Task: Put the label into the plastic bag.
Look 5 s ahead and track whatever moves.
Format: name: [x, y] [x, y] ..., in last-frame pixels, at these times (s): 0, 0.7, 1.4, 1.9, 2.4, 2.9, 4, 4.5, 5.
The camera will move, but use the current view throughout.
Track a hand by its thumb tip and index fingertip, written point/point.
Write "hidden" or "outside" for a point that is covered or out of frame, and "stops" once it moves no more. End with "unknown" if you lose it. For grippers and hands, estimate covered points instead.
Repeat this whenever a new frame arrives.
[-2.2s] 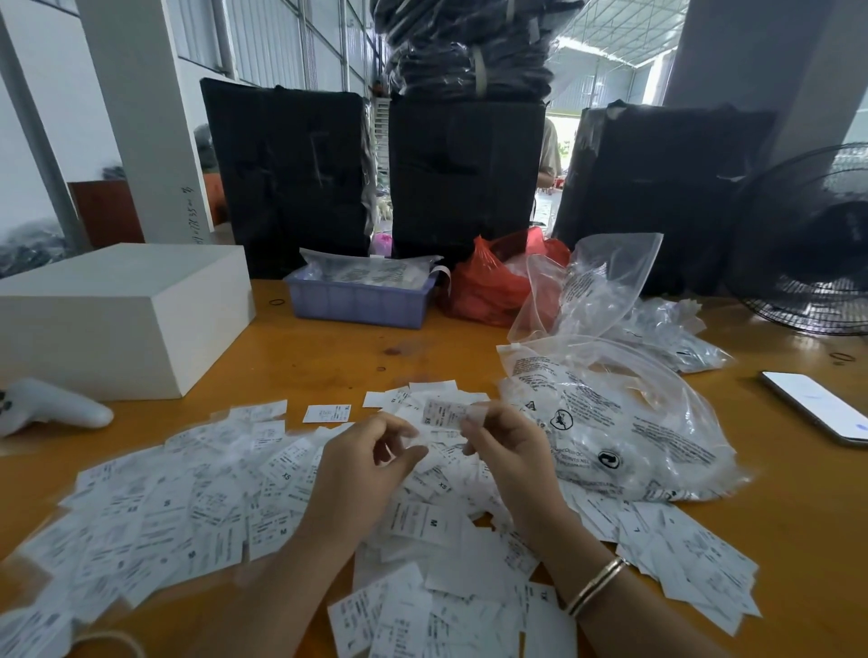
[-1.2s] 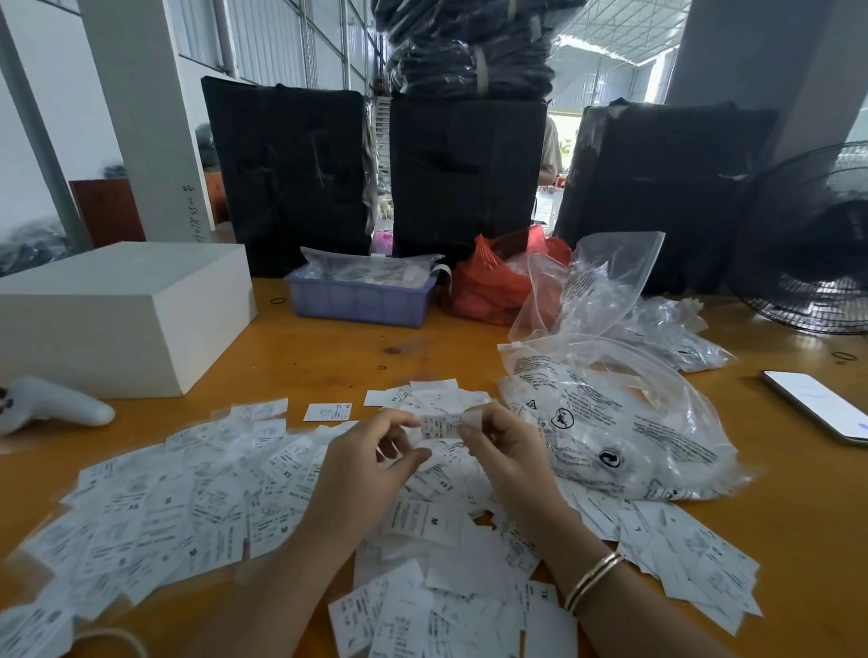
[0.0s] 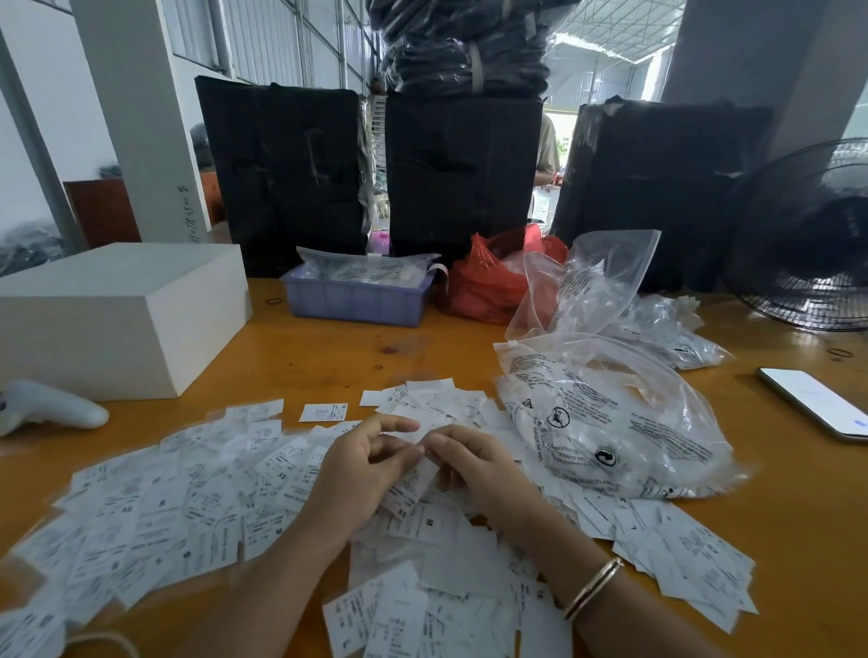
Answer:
small clear plastic bag: hidden hidden hidden [602, 359] [422, 437] [397, 426] [422, 436] stops
white printed label: hidden hidden hidden hidden hidden hidden [468, 411] [465, 414] [492, 414]
left hand: [425, 442]/[417, 423] [354, 430]/[337, 394] [427, 471]/[446, 452] [430, 463]/[444, 447] [415, 422]/[424, 413] [385, 415]/[391, 415] [424, 441]/[421, 435] stops
right hand: [426, 434]/[415, 455] [592, 370]/[582, 365] [603, 373]/[615, 401] [606, 342]/[607, 348] [439, 424]/[440, 426] [434, 459]/[411, 448] [480, 414]/[480, 388] [464, 421]/[465, 384] [488, 411]/[500, 372]

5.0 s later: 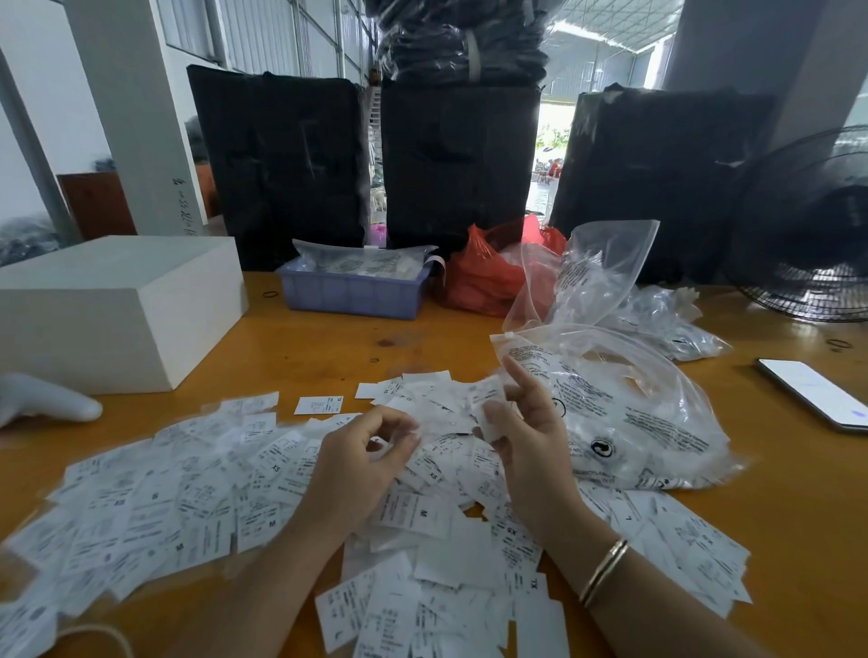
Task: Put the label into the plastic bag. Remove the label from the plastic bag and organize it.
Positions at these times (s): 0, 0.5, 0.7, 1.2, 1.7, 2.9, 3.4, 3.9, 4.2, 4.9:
small clear plastic bag: [422, 431] [419, 435] [426, 446] [427, 447] [424, 443] [353, 436] hidden hidden hidden hidden
white printed label: [487, 406] [450, 427] [436, 443] [432, 442] [426, 440] [353, 436] hidden hidden hidden hidden
small clear plastic bag: hidden hidden hidden hidden hidden hidden hidden hidden [576, 361] [413, 428]
left hand: [419, 435]/[421, 428] [418, 437]/[419, 427] [426, 443]/[430, 436] [427, 438]/[435, 441] [414, 427]/[425, 428] [349, 420]/[348, 395] [416, 447]/[436, 438] [425, 463]/[442, 451] [426, 460]/[443, 449] [393, 415]/[399, 413]
right hand: [482, 403]/[495, 363] [457, 421]/[445, 412] [447, 431]/[437, 408] [442, 428]/[446, 383] [441, 425]/[441, 399] [460, 417]/[444, 414] [568, 331]/[551, 320] [579, 390]/[591, 409] [582, 342]/[566, 361] [457, 411]/[428, 403]

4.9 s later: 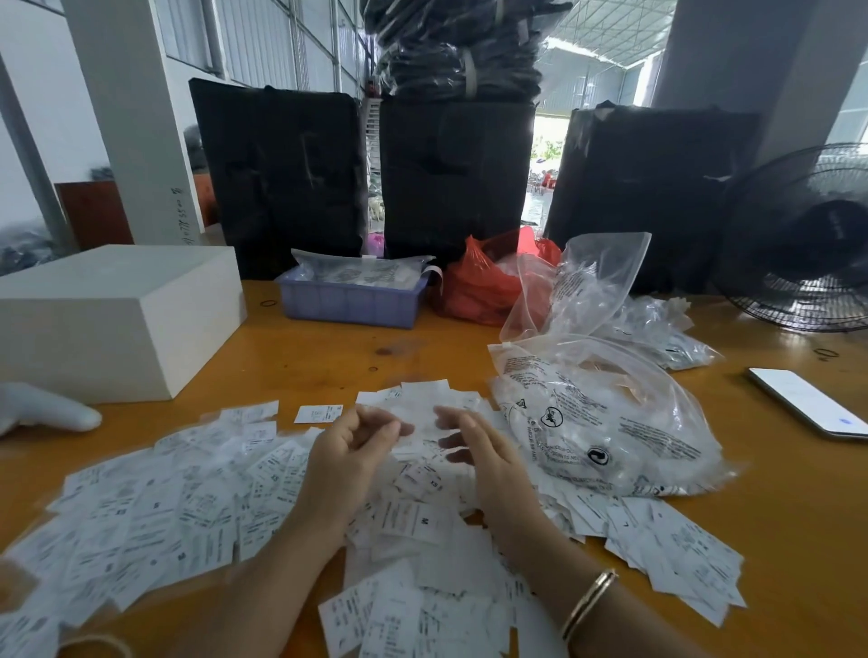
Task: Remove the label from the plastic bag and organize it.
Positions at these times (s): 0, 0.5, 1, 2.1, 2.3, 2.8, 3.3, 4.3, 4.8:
small clear plastic bag: [414, 437] [384, 417] [393, 426] [429, 449] [429, 452] [422, 452] [426, 441] hidden hidden
white printed label: hidden hidden [444, 438] [462, 415] [466, 407] [442, 429] [429, 435] hidden hidden
left hand: [395, 423]/[401, 421] [377, 410]/[381, 408] [389, 412]/[389, 414] [440, 459]/[430, 454] [437, 452]/[430, 440] [426, 438]/[420, 437] [417, 431]/[421, 429] [394, 453]/[403, 441] [423, 464]/[435, 459]
right hand: [458, 419]/[429, 412] [417, 472]/[413, 445] [459, 431]/[453, 433] [467, 423]/[478, 419] [474, 415]/[478, 409] [452, 428]/[453, 426] [448, 433]/[447, 409] [564, 400]/[583, 416] [582, 359]/[584, 387]

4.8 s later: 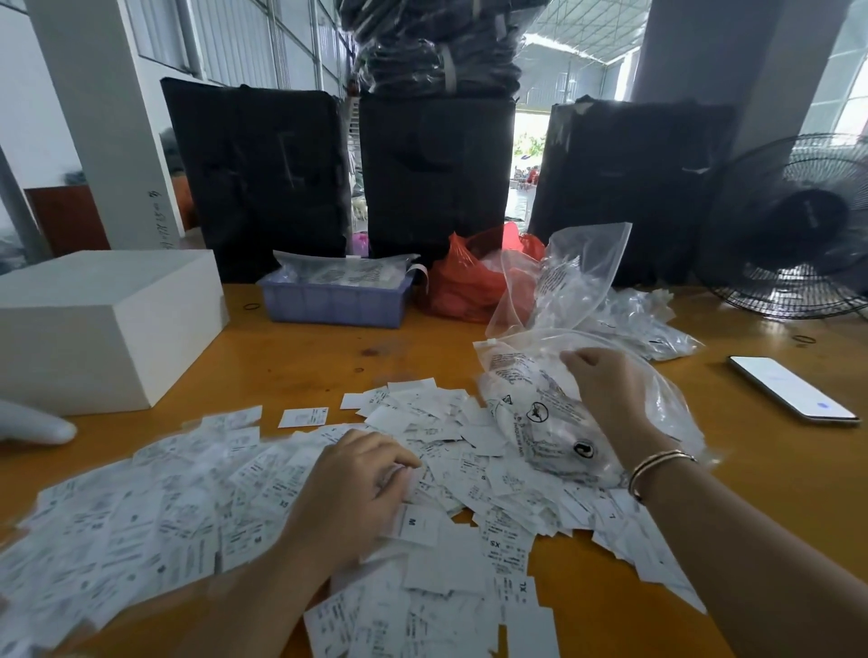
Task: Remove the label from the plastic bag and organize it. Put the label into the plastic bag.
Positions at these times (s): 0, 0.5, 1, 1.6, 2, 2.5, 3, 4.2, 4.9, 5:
small clear plastic bag: [563, 366] [407, 446] [378, 437] [378, 432] [376, 430] [377, 430] [377, 430] [395, 435] stops
white printed label: hidden hidden hidden hidden hidden hidden hidden [450, 401] [438, 423] [431, 431]
left hand: [410, 465]/[421, 459] [419, 451]/[412, 421] [371, 425]/[375, 421] [379, 427]/[370, 420] [375, 429]/[372, 416] [377, 427]/[376, 414] [374, 424]/[377, 410] [386, 419]/[395, 421] [387, 421]/[391, 417] [388, 423]/[390, 416]
right hand: [567, 353]/[569, 381] [406, 422]/[397, 431] [432, 449]/[435, 435] [440, 433]/[436, 438] [427, 444]/[423, 436] [426, 440]/[411, 425] [425, 442]/[420, 433] [456, 412]/[455, 409] [442, 425]/[439, 419] [436, 433]/[431, 425]

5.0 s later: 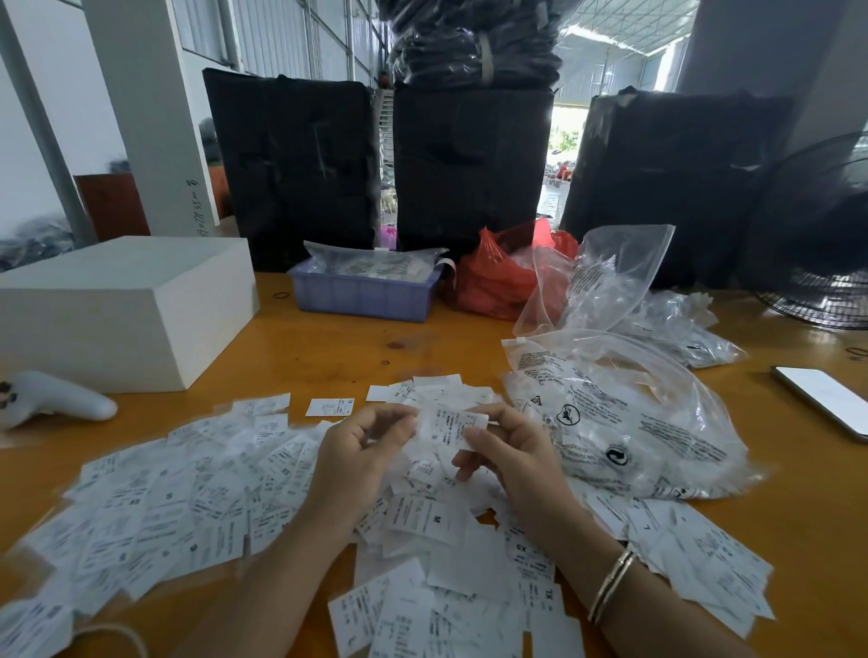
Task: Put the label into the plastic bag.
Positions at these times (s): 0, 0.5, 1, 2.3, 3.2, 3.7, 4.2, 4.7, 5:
small clear plastic bag: [420, 430] [422, 429] [428, 435] [427, 441] [427, 450] [424, 435] [382, 441] hidden hidden
white printed label: [458, 429] [468, 422] [474, 411] [449, 438] [428, 445] [424, 435] [382, 441] hidden hidden
left hand: [415, 417]/[417, 410] [410, 417]/[421, 414] [415, 418]/[426, 420] [422, 426]/[425, 423] [440, 440]/[435, 423] [428, 432]/[421, 425] [395, 438]/[385, 403] [398, 438]/[403, 420] [396, 431]/[401, 414]
right hand: [464, 431]/[459, 423] [477, 420]/[470, 412] [485, 413]/[483, 402] [459, 437]/[442, 411] [439, 438]/[437, 428] [461, 428]/[447, 415] [573, 402]/[593, 418] [605, 382]/[612, 412] [587, 337]/[579, 360]

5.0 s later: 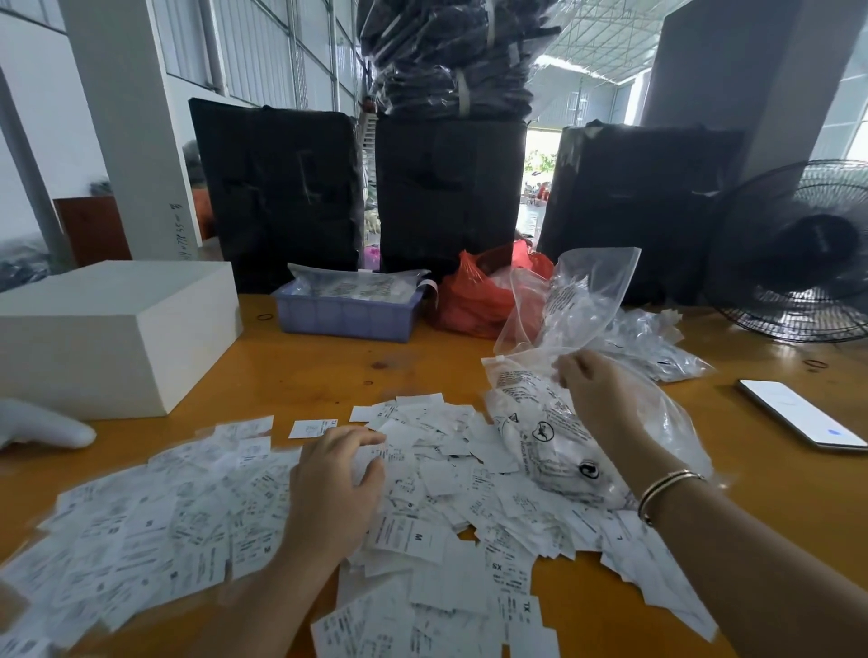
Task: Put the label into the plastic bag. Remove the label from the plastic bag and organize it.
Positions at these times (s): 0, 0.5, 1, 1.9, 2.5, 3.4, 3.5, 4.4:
small clear plastic bag: [556, 372] [417, 452] [391, 447] [411, 457] [414, 457] [417, 468] stops
white printed label: hidden hidden hidden [421, 475] [442, 461] [432, 461] [441, 450] [465, 434]
left hand: [378, 451]/[383, 434] [425, 455]/[420, 424] [387, 438]/[387, 438] [412, 457]/[411, 434] [409, 455]/[407, 452] [417, 458]/[418, 460] [418, 457]/[414, 459] [419, 467]/[416, 461]
right hand: [560, 356]/[553, 378] [427, 450]/[420, 463] [437, 483]/[421, 458] [422, 467]/[407, 463] [446, 447]/[434, 443] [435, 454]/[425, 447] [451, 444]/[440, 430] [455, 441]/[465, 402]

